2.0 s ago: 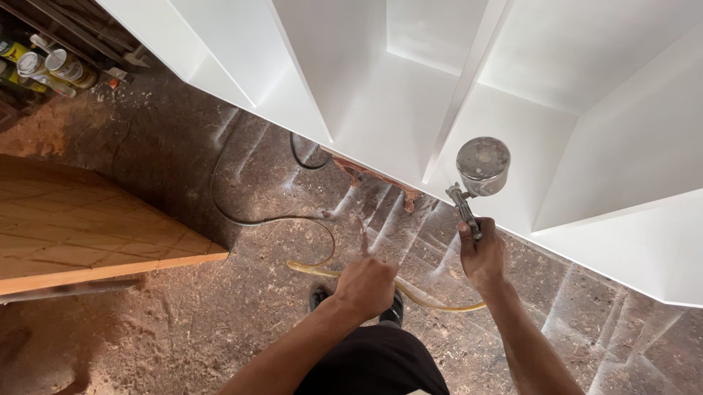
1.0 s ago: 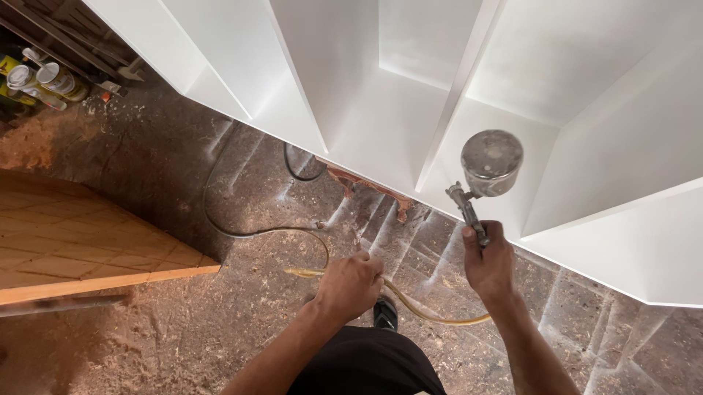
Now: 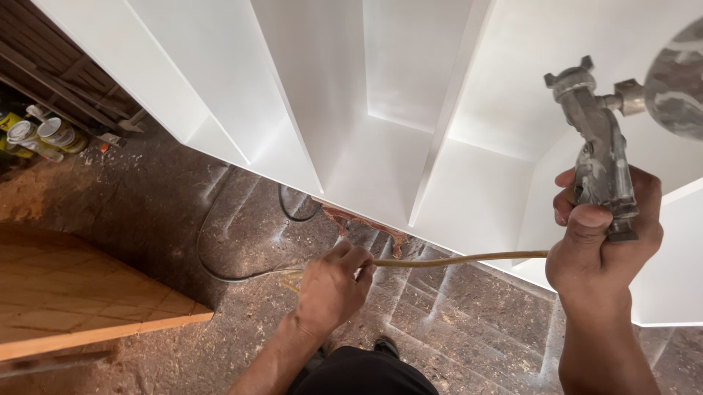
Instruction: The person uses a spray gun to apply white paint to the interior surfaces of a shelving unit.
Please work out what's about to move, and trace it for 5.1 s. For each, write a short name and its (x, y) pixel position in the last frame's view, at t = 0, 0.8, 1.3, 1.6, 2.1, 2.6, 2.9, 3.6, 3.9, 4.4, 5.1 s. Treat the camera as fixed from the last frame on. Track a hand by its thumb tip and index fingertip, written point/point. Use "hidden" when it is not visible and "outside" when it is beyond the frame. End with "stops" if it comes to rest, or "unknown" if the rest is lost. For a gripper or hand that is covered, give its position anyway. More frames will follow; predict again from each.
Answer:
metal spray gun with paint cup: (610, 126) (501, 261) (625, 289) (607, 352) (494, 361) (454, 340) (439, 326) (443, 345) (448, 350) (429, 306) (439, 281)
yellow air hose: (395, 263) (318, 258) (328, 261) (321, 289) (313, 313) (315, 329) (319, 331) (314, 323) (311, 323) (305, 315) (310, 289)
left hand: (371, 266)/(364, 268) (306, 246)/(307, 239) (301, 242)/(304, 234) (306, 272)/(311, 266) (308, 299)/(311, 296) (319, 315)/(324, 310) (323, 319)/(326, 314) (317, 309)/(319, 305) (315, 307)/(318, 302) (306, 300)/(310, 295) (311, 275)/(315, 271)
right hand: (587, 218)/(587, 190) (422, 298)/(450, 286) (446, 333)/(548, 332) (468, 364)/(510, 390) (423, 365)/(439, 389) (411, 343)/(417, 363) (407, 328)/(412, 346) (412, 342)/(412, 353) (406, 349)/(409, 356) (399, 309)/(401, 321) (408, 277)/(410, 289)

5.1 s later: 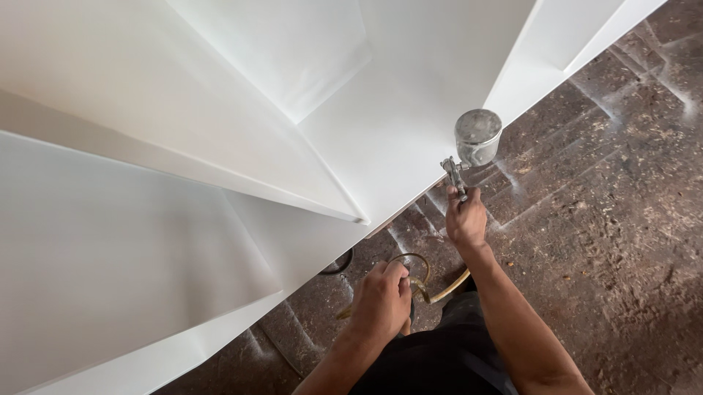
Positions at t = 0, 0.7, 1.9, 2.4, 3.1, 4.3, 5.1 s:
metal spray gun with paint cup: (468, 160) (423, 142) (382, 147) (350, 167) (451, 181) (464, 173) (440, 195)
yellow air hose: (422, 289) (405, 270) (391, 265) (389, 268) (400, 284) (429, 290) (431, 299)
left hand: (408, 280)/(405, 274) (393, 264)/(387, 261) (379, 262)/(373, 263) (380, 270)/(377, 267) (391, 282)/(386, 279) (416, 292)/(412, 288) (418, 295)/(413, 290)
right hand: (450, 188)/(459, 194) (411, 167)/(423, 178) (376, 173)/(389, 178) (355, 192)/(366, 192) (437, 213)/(442, 211) (449, 199)/(460, 203) (436, 225)/(446, 228)

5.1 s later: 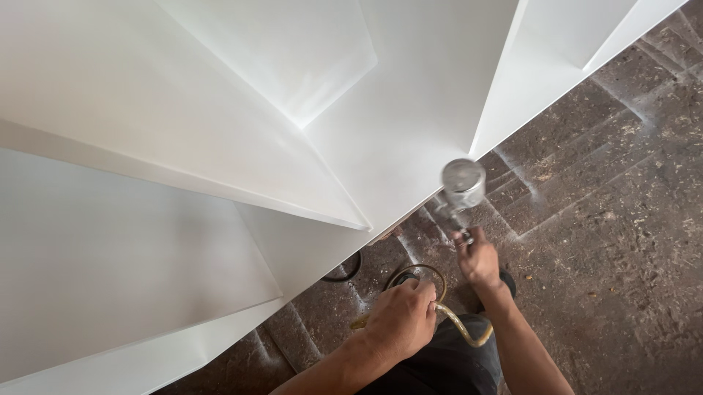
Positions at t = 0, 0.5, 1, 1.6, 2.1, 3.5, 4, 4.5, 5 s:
metal spray gun with paint cup: (460, 202) (408, 224) (418, 185) (369, 158) (368, 129) (659, 126) hidden outside (536, 170)
yellow air hose: (448, 313) (443, 314) (418, 292) (371, 274) (355, 258) (403, 294) (453, 327) (460, 333) (464, 313)
left hand: (435, 308)/(429, 302) (430, 307)/(424, 302) (402, 290)/(397, 287) (360, 271)/(353, 270) (345, 260)/(338, 259) (373, 278)/(375, 272) (406, 325)/(406, 318) (431, 312)/(429, 303) (437, 305)/(436, 302)
right hand: (456, 233)/(466, 237) (416, 251)/(424, 251) (415, 215)/(424, 217) (368, 182)/(379, 188) (357, 153)/(373, 160) (609, 201)/(585, 189) unknown

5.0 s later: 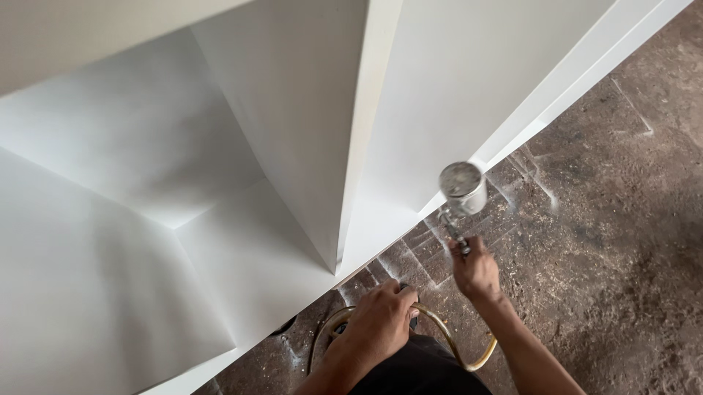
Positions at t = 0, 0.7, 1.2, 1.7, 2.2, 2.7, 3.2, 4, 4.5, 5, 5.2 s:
metal spray gun with paint cup: (459, 210) (615, 123) outside (586, 121) (451, 195) (503, 146) outside (417, 172) (536, 22) (526, 9) (445, 79)
yellow air hose: (433, 317) (478, 300) (500, 280) (478, 291) (454, 300) (471, 290) (488, 262) (440, 286) (474, 277) (472, 272) (452, 271)
left hand: (411, 315)/(409, 313) (444, 292)/(441, 277) (460, 283)/(453, 265) (454, 284)/(449, 273) (438, 296)/(435, 291) (445, 285)/(446, 281) (458, 270)/(459, 264) (421, 282)/(417, 276) (451, 280)/(448, 268) (456, 277)/(449, 266) (433, 273)/(428, 263)
right hand: (455, 245)/(465, 248) (598, 184)/(608, 188) outside (568, 180)/(576, 183) (451, 227)/(463, 220) (502, 192)/(511, 190) outside (423, 202)/(433, 201) (527, 83)/(531, 91) (511, 74)/(517, 80) (444, 128)/(452, 133)

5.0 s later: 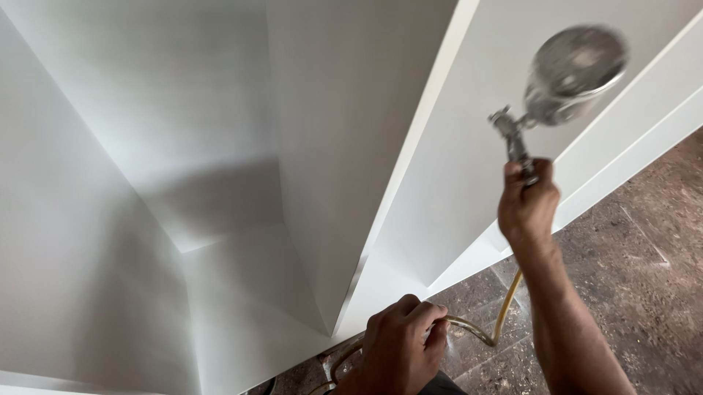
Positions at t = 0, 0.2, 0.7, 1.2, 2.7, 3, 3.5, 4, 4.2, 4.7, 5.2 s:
metal spray gun with paint cup: (535, 115) (461, 154) (409, 193) (478, 90) (409, 132) (470, 50) (428, 131) (458, 67) (481, 51) (431, 121) (410, 180)
yellow air hose: (464, 324) (445, 321) (427, 323) (430, 299) (430, 280) (438, 255) (441, 274) (448, 253) (455, 253) (455, 268) (455, 297)
left hand: (448, 326)/(443, 314) (427, 318)/(423, 309) (409, 320)/(406, 316) (417, 308)/(415, 298) (424, 290)/(415, 284) (432, 276)/(427, 273) (431, 285)/(423, 280) (442, 279)/(440, 263) (446, 274)/(445, 265) (442, 279)/(441, 266) (441, 305)/(437, 298)
right hand: (517, 161)/(522, 167) (454, 194)/(460, 200) (406, 227)/(415, 227) (459, 127)/(468, 139) (400, 175)/(401, 175) (441, 96)/(445, 103) (408, 168)/(418, 172) (434, 106)/(437, 117) (452, 86)/(454, 102) (415, 154)/(425, 160) (406, 206)/(416, 210)

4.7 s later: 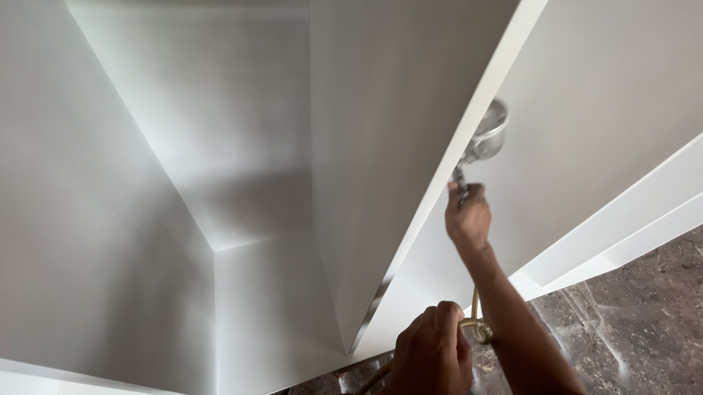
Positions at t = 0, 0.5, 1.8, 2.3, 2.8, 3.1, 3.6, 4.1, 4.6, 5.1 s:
metal spray gun with paint cup: (476, 151) (447, 210) (510, 184) (590, 139) (571, 180) (651, 151) (616, 202) (647, 215) outside (659, 208)
yellow air hose: (473, 323) (473, 353) (497, 377) (508, 379) (513, 394) (515, 391) outside outside outside outside
left hand: (457, 331)/(458, 318) (456, 358)/(452, 349) (474, 382)/(471, 373) (483, 392)/(481, 382) outside/(482, 391) outside/(483, 392) outside outside outside outside
right hand: (453, 185)/(465, 192) (438, 236)/(449, 243) (496, 224)/(506, 230) (561, 181)/(569, 194) (548, 223)/(558, 233) (614, 203)/(622, 218) (593, 252)/(613, 264) (617, 268)/(636, 281) outside (631, 270)/(646, 275)

